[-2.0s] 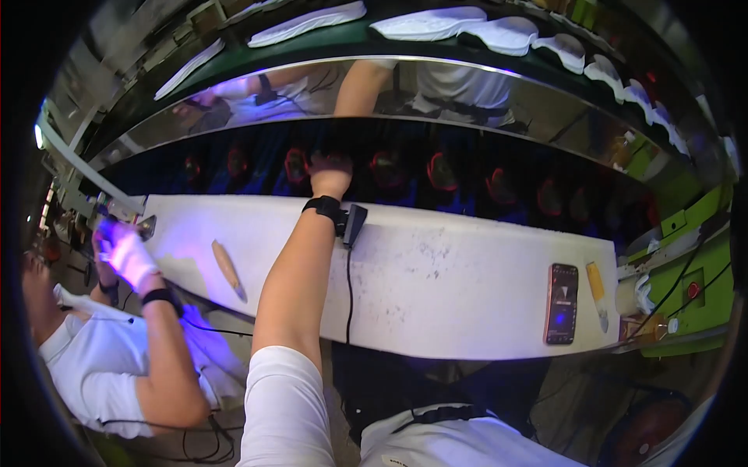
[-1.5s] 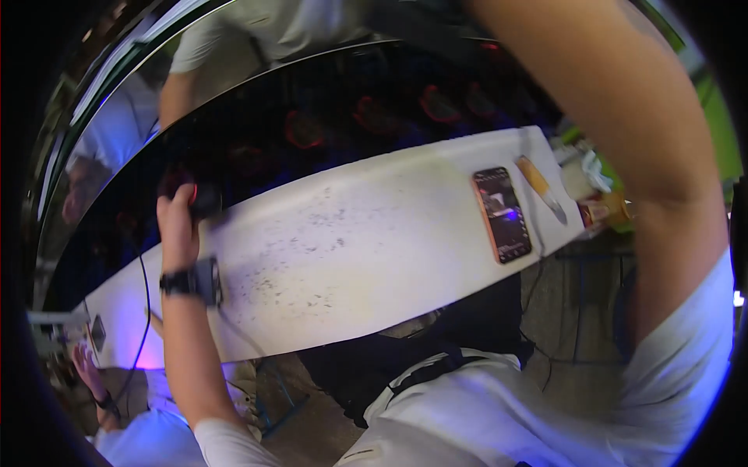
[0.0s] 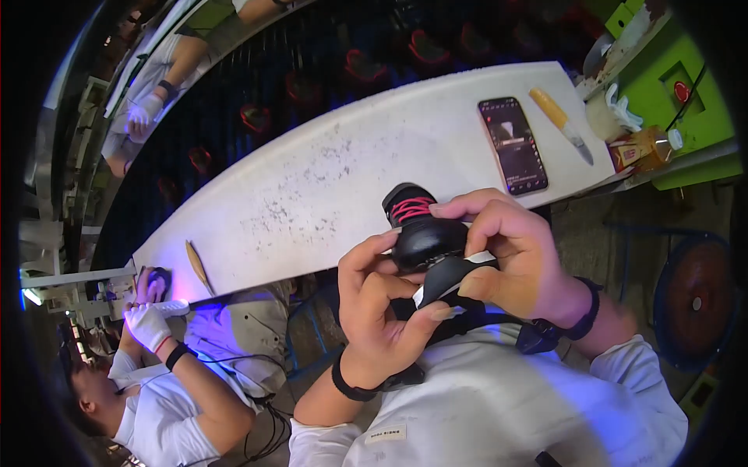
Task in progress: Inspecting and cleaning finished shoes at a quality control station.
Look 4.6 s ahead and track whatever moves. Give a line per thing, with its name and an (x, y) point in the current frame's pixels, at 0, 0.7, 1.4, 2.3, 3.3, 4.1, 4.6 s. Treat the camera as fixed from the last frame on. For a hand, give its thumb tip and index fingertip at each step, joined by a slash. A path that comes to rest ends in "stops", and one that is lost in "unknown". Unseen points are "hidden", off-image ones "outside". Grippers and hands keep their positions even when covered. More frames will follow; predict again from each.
black shoe upper with red laces: (418, 225) (427, 261) (454, 229) (395, 267) (398, 254) (381, 232) (349, 194)
white sole with black tread: (453, 280) (453, 323) (478, 275) (414, 314) (407, 317) (402, 267) (380, 177)
left hand: (448, 303)/(411, 285) (451, 334)/(414, 325) (501, 278)/(449, 237) (404, 351)/(351, 306) (431, 321)/(390, 279) (367, 288)/(338, 225) (394, 235)/(354, 178)
right hand: (459, 288)/(470, 253) (458, 334)/(480, 299) (520, 225)/(483, 248) (422, 316)/(435, 279) (427, 312)/(442, 286) (421, 231)/(430, 192) (365, 225)/(326, 144)

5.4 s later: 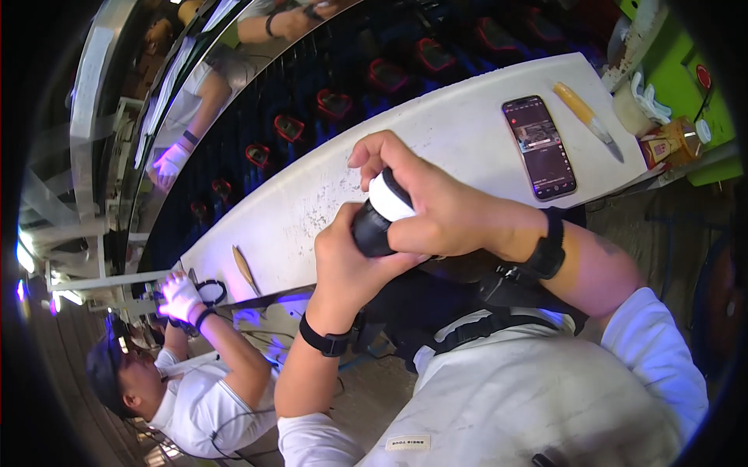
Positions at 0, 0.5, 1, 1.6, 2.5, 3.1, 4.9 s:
black shoe upper with red laces: (374, 229) (433, 224) (408, 266) (416, 244) (446, 264) (431, 274) hidden
white sole with black tread: (392, 198) (462, 205) (419, 300) (431, 280) (460, 315) (460, 330) hidden
yellow-handled knife: (588, 119) (588, 119) (588, 119) (588, 119) (516, 187) (480, 216) (592, 120)
left hand: (415, 249)/(372, 219) (487, 257)/(420, 203) (423, 316)/(385, 269) (433, 299)/(392, 243) (484, 336)/(430, 249) (493, 335)/(435, 267) (266, 136)/(264, 130)
right hand: (391, 231)/(356, 164) (464, 219)/(400, 140) (445, 287)/(423, 222) (452, 275)/(437, 208) (541, 147)/(489, 106) (482, 143)/(444, 162) unknown

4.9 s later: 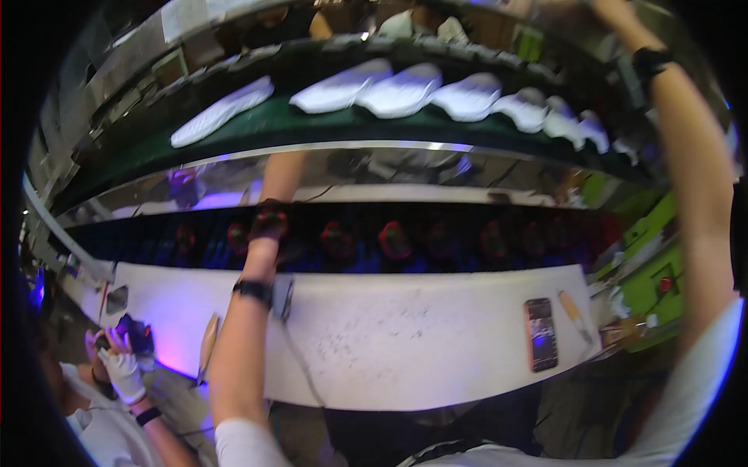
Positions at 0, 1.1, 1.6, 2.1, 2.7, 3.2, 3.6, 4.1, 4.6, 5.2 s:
black shoe upper with red laces: (270, 217) (397, 360) (526, 392) (508, 406) (503, 413) (517, 396) (523, 379) (525, 386) (471, 424) (475, 410)
white sole with black tread: hidden (537, 390) (529, 420) (516, 443) (518, 449) (534, 426) (537, 399) (535, 402) (483, 452) (487, 440)
left hand: (287, 222)/(284, 212) (422, 397)/(419, 365) (502, 420)/(478, 401) (506, 455)/(487, 446) (504, 458)/(489, 453) (519, 435)/(507, 428) (511, 413)/(506, 403) (505, 416)/(510, 395) outside/(462, 448) (487, 453)/(477, 438)
right hand: outside (550, 391)/(539, 380) (536, 429)/(526, 417) (524, 449)/(534, 426) (525, 457)/(536, 433) (573, 393)/(536, 400) (565, 375)/(555, 369) (595, 376)/(556, 364) (477, 448)/(497, 426) (479, 440)/(501, 418)

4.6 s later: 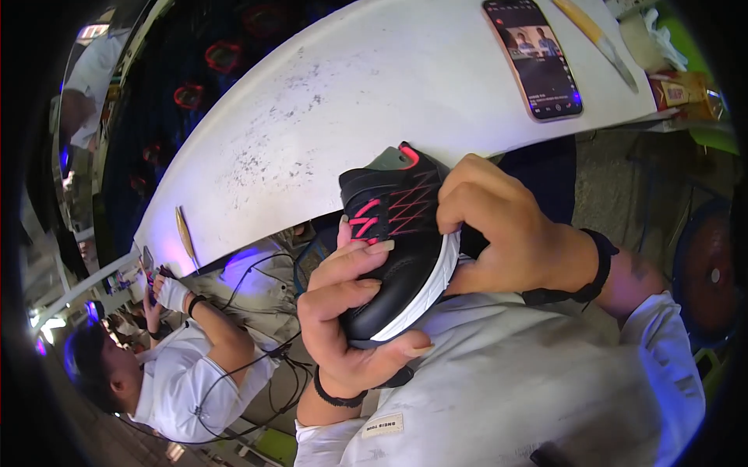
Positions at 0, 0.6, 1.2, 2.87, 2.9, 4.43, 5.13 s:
black shoe upper with red laces: (395, 233) (406, 203) (359, 196) (371, 134) (383, 130) hidden hidden
white sole with black tread: (425, 292) (436, 266) (378, 245) (398, 70) (398, 56) hidden hidden
black shoe upper with red laces: hidden hidden hidden hidden hidden (207, 94) (298, 169)
left hand: (439, 347)/(362, 288) (437, 295)/(394, 267) (367, 246)/(335, 192) (421, 172)/(348, 117) (428, 171)/(353, 116) (225, 88)/(208, 87) (322, 189)/(300, 157)
right hand: (438, 275)/(456, 237) (439, 259)/(469, 218) (385, 244)/(392, 216) (394, 134)/(310, 29) (389, 124)/(314, 21) unknown

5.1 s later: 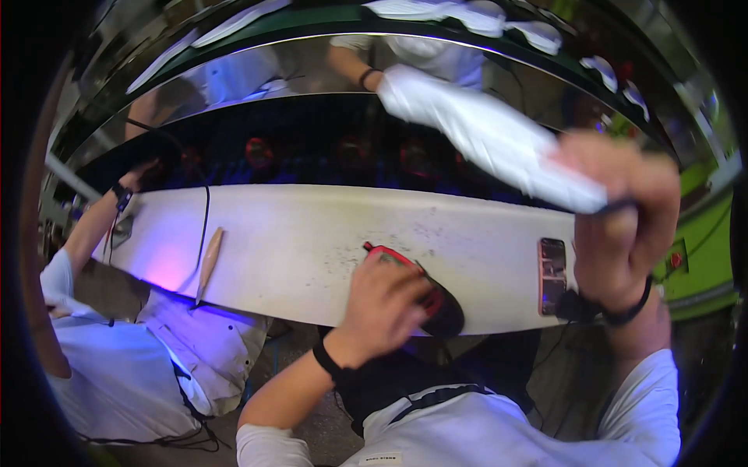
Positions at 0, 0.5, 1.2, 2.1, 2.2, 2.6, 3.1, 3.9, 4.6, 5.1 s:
black shoe upper with red laces: (418, 292) (508, 306) (513, 335) (510, 347) (520, 343) (524, 329) (530, 308) (476, 354) (470, 343) (434, 334)
white sole with black tread: (491, 138) (540, 351) (520, 375) (525, 393) (537, 385) (547, 363) (545, 332) (472, 394) (467, 386) (437, 367)
left hand: (429, 314)/(428, 286) (515, 333)/(502, 292) (507, 387)/(492, 374) (510, 398)/(493, 390) (519, 393)/(500, 387) (517, 375)/(516, 360) (521, 345)/(520, 335) (493, 426)/(445, 378) (484, 394)/(469, 367) (434, 369)/(405, 326)
right hand: (609, 210)/(589, 167) (544, 363)/(541, 345) (531, 382)/(540, 359) (535, 396)/(544, 356) (546, 388)/(539, 348) (584, 331)/(554, 339) (552, 329)/(567, 302) (472, 394)/(496, 368) (472, 382)/(498, 360) (444, 370)/(460, 349)

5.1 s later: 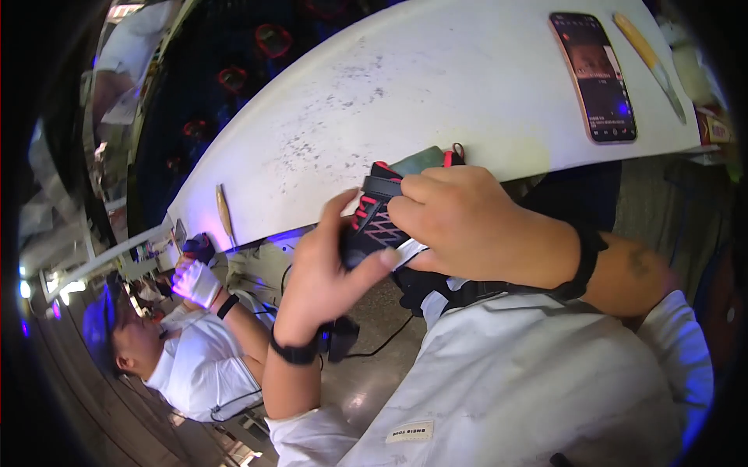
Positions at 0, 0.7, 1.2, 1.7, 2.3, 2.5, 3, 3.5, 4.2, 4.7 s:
black shoe upper with red laces: (386, 210) (378, 145) (377, 147) (392, 182) (423, 211) (430, 200) (398, 147) hidden hidden hidden
white sole with black tread: (409, 251) (419, 123) (451, 91) (418, 151) (490, 234) (440, 246) (433, 188) hidden hidden hidden
black shoe upper with red laces: hidden hidden hidden hidden hidden hidden hidden (253, 71) (243, 83) (359, 153)
left hand: (391, 259)/(359, 207) (431, 183)/(384, 110) (404, 190)/(362, 129) (446, 201)/(388, 142) (458, 280)/(411, 144) (436, 303)/(382, 184) (364, 203)/(338, 124) (271, 54)/(250, 65) (232, 80)/(232, 76) (350, 175)/(339, 145)
right hand: (417, 254)/(421, 225) (397, 221)/(328, 70) (416, 135)/(380, 79) (431, 207)/(340, 93) (500, 321)/(475, 112) (472, 222)/(462, 133) (489, 201)/(469, 118) unknown

